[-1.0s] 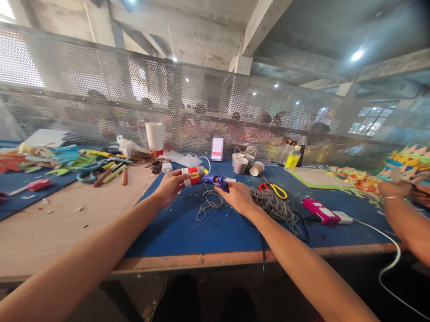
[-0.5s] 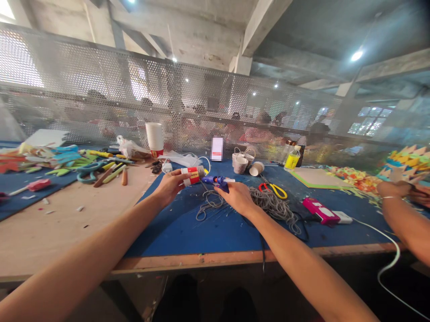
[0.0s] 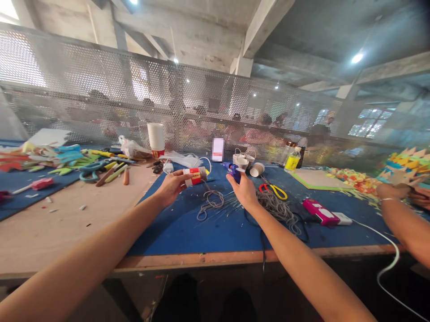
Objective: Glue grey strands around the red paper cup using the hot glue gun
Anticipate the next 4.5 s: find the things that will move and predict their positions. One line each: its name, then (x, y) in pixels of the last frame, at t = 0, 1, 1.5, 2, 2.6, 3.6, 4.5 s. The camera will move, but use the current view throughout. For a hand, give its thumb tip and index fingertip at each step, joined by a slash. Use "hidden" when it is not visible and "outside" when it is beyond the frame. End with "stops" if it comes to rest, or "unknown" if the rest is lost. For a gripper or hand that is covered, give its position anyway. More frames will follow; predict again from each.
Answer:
red and white paper cup: (195, 176) (201, 180) (201, 178) (201, 179) (203, 184) stops
left hand: (195, 175)/(193, 173) (200, 179)/(200, 176) (199, 178)/(200, 175) (200, 178)/(200, 176) (203, 180)/(203, 180) (206, 183)/(207, 182) (206, 185)/(207, 182)
right hand: (228, 176)/(232, 174) (218, 183)/(219, 180) (209, 186)/(215, 182) (216, 182)/(216, 184) (209, 176)/(210, 177) (211, 176)/(214, 179) (211, 177)/(214, 180)

